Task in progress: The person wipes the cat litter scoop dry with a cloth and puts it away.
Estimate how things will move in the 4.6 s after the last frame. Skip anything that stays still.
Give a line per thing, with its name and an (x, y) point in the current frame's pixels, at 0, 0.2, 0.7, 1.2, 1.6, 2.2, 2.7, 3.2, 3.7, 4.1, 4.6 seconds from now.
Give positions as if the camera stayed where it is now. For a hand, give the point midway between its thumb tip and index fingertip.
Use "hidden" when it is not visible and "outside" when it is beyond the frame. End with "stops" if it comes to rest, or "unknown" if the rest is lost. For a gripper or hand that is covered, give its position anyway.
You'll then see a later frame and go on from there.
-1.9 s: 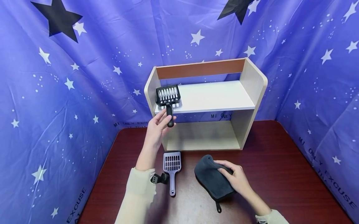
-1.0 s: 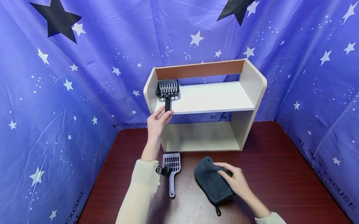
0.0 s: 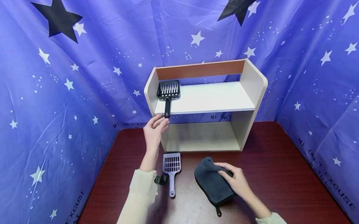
pale lavender litter scoop: (172, 168) (172, 168) (172, 168) (172, 168) (172, 168) (169, 168) (177, 162) (189, 164) (194, 164) (196, 164) (198, 165)
left hand: (167, 117) (165, 123) (163, 144) (164, 168) (169, 179) (173, 183) (171, 175) (177, 176) (186, 176) (190, 177) (193, 177)
right hand: (219, 168) (219, 168) (219, 168) (220, 168) (219, 168) (220, 168) (215, 169) (211, 169) (210, 162) stops

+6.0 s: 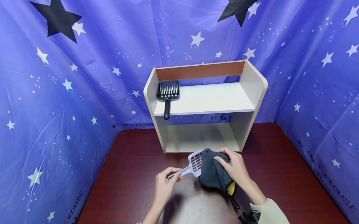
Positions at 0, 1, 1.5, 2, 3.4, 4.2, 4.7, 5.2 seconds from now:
pale lavender litter scoop: (194, 165) (199, 164) (194, 160) (196, 156) (198, 168) (200, 170) (197, 166) (198, 166)
dark gray cloth with yellow lining: (214, 172) (212, 171) (222, 168) (210, 172) (220, 157) (201, 159) (215, 164) (218, 161)
left hand: (184, 173) (192, 172) (181, 169) (186, 166) (182, 171) (183, 170) (179, 168) (178, 168)
right hand: (219, 156) (218, 154) (226, 153) (208, 161) (224, 143) (206, 160) (213, 156) (217, 148)

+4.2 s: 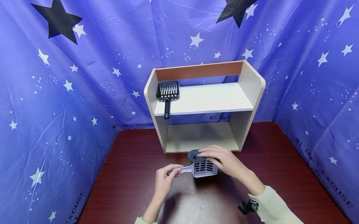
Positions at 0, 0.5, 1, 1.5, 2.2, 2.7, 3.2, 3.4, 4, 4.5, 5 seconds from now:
pale lavender litter scoop: (200, 169) (197, 165) (198, 165) (200, 165) (196, 160) (188, 149) (193, 149) (193, 151) (192, 148) (192, 146) (192, 144)
dark gray cloth with yellow lining: (201, 157) (215, 162) (218, 159) (214, 164) (219, 163) (217, 160) (213, 156) (212, 157) (207, 164) (205, 167) (208, 173)
left hand: (184, 169) (179, 166) (179, 166) (182, 165) (177, 162) (171, 158) (187, 169) (190, 171) (194, 169) (196, 168) (193, 166)
right hand: (206, 158) (213, 154) (217, 146) (208, 152) (220, 150) (225, 148) (219, 146) (217, 148) (211, 156) (207, 161) (210, 166)

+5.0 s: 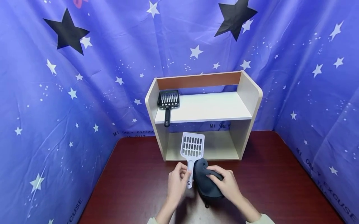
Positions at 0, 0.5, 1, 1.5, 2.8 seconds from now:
pale lavender litter scoop: (192, 151) (189, 141) (189, 128) (192, 117) (190, 104)
dark gray cloth with yellow lining: (207, 180) (220, 180) (227, 179) (228, 181) (232, 180)
left hand: (193, 173) (189, 162) (191, 150) (195, 135) (193, 115)
right hand: (209, 174) (227, 172) (235, 171) (237, 172) (241, 170)

